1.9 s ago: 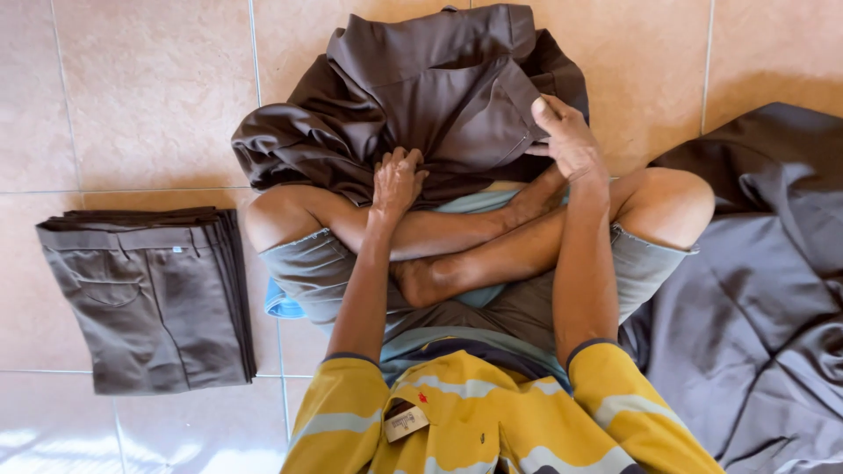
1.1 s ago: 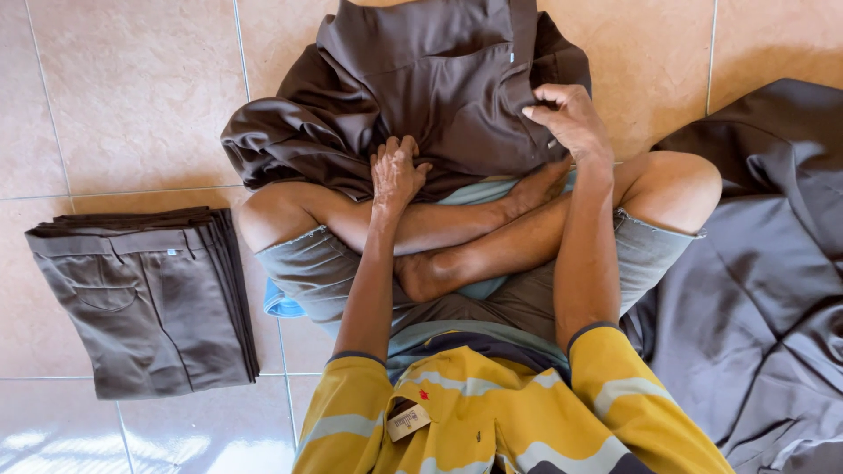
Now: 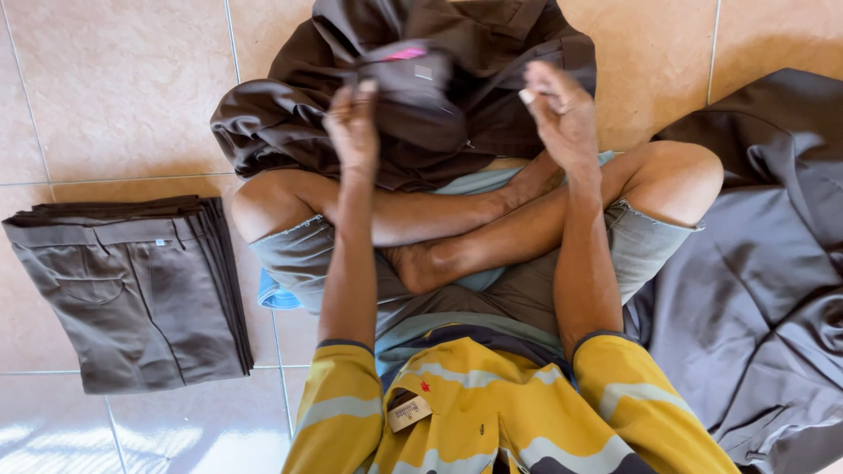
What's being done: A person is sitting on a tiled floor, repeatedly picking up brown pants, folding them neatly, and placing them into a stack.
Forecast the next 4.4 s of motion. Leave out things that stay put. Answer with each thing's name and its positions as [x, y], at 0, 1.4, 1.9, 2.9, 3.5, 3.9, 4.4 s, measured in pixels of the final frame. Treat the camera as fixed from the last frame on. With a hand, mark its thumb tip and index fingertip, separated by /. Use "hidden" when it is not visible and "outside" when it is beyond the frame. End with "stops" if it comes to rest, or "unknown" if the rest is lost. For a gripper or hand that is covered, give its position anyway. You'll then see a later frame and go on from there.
brown pants: [402, 92] [365, 104] [357, 99] [376, 90] [323, 117] [321, 111] [406, 101]
left hand: [373, 90]/[369, 95] [264, 100]/[269, 98] [253, 100]/[261, 105] [453, 62]/[456, 49] [415, 121]/[435, 105] [404, 76]/[386, 60] [569, 92]/[554, 57]
right hand: [525, 95]/[530, 66] [486, 164]/[481, 135] [483, 149]/[485, 153] [526, 148]/[516, 136] [459, 129]/[441, 111] [433, 144]/[441, 118] [360, 155]/[365, 122]

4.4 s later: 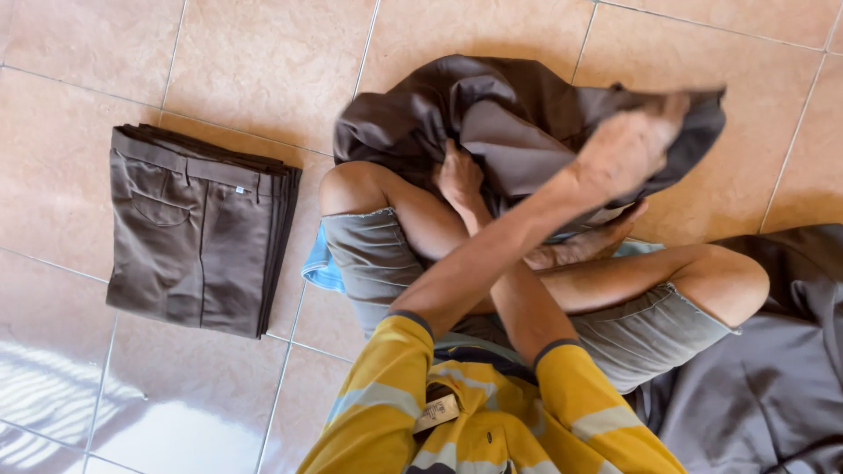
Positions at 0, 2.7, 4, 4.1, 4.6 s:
brown pants: [501, 132] [537, 83] [539, 105] [540, 104] [536, 118]
left hand: [656, 164]/[651, 131] [328, 91]/[329, 98] [326, 95]/[327, 97] [327, 95]/[328, 96] [331, 91]/[335, 96]

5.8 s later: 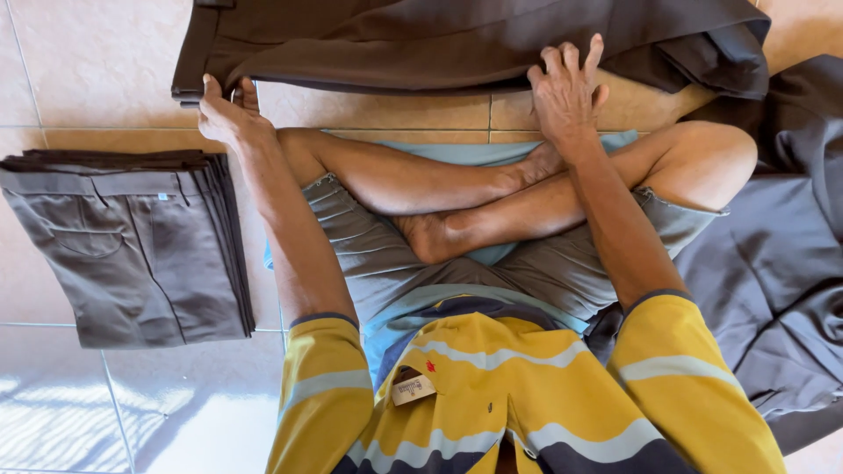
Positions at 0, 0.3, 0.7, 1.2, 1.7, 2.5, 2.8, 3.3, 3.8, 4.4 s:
brown pants: [448, 39] [443, 40] [443, 46] [449, 41] [419, 12] [359, 36] [364, 38] [368, 34] outside [416, 6]
left hand: [211, 78]/[215, 79] [211, 78]/[215, 82] [210, 82]/[211, 83] [210, 72]/[186, 100] [448, 42]/outside outside outside outside outside [363, 86]/[338, 47]
right hand: [555, 79]/[547, 66] [549, 75]/[532, 62] [524, 99]/[528, 84] [555, 49]/[549, 58] [518, 26]/[510, 25] [518, 52]/[528, 37] [529, 66]/[544, 59] [599, 32]/[602, 24] outside [583, 51]/[584, 53]

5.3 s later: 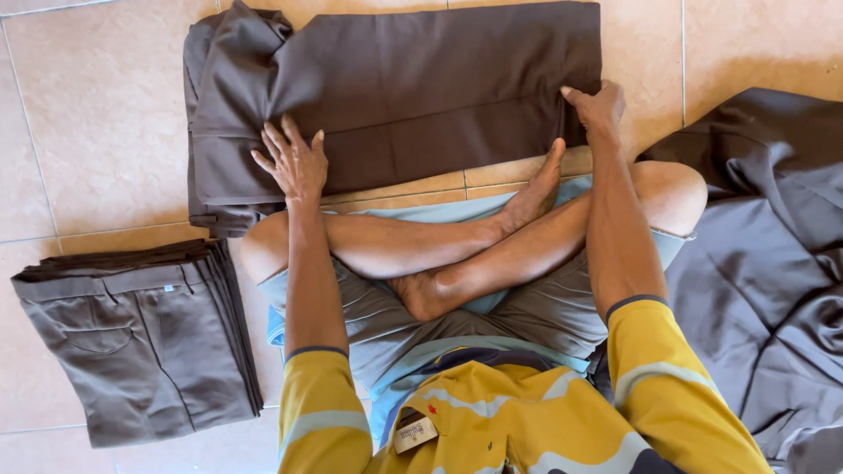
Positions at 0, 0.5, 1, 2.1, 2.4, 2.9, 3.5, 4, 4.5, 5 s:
brown pants: [393, 103] [383, 109] [368, 111] [374, 104] [366, 96] [372, 114] [375, 109] [335, 120] [379, 100] [391, 99]
left hand: [323, 133]/[288, 116] [322, 136]/[300, 108] [308, 149]/[284, 120] [352, 80]/[312, 50] [346, 73]/[296, 45] [418, 177]/[407, 134] [426, 184]/[405, 138] [443, 190]/[422, 138] [439, 180]/[430, 150] [443, 175]/[448, 148]
right hand: [565, 86]/[581, 89] [568, 84]/[577, 99] [532, 91]/[546, 77] [569, 106]/[580, 108] [562, 91]/[569, 101] [504, 117]/[497, 84] [566, 86]/[592, 87] [497, 57]/[505, 65] [578, 74]/[596, 76] [552, 89]/[559, 73]

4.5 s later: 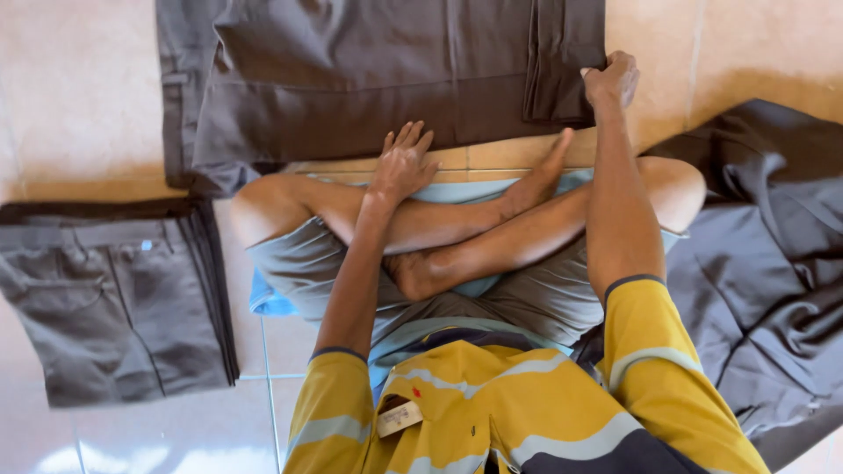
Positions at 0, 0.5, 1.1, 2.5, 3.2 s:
brown pants: [382, 72] [395, 72] [333, 76] [383, 75] [384, 81]
left hand: [436, 162]/[430, 130] [441, 156]/[449, 129] [453, 170]/[458, 149] [435, 104]/[413, 103] [391, 106]/[388, 117]
right hand: [586, 69]/[603, 72] [559, 81]/[568, 66] [383, 58]/[375, 40] [592, 62]/[596, 86] [561, 73]/[574, 76]

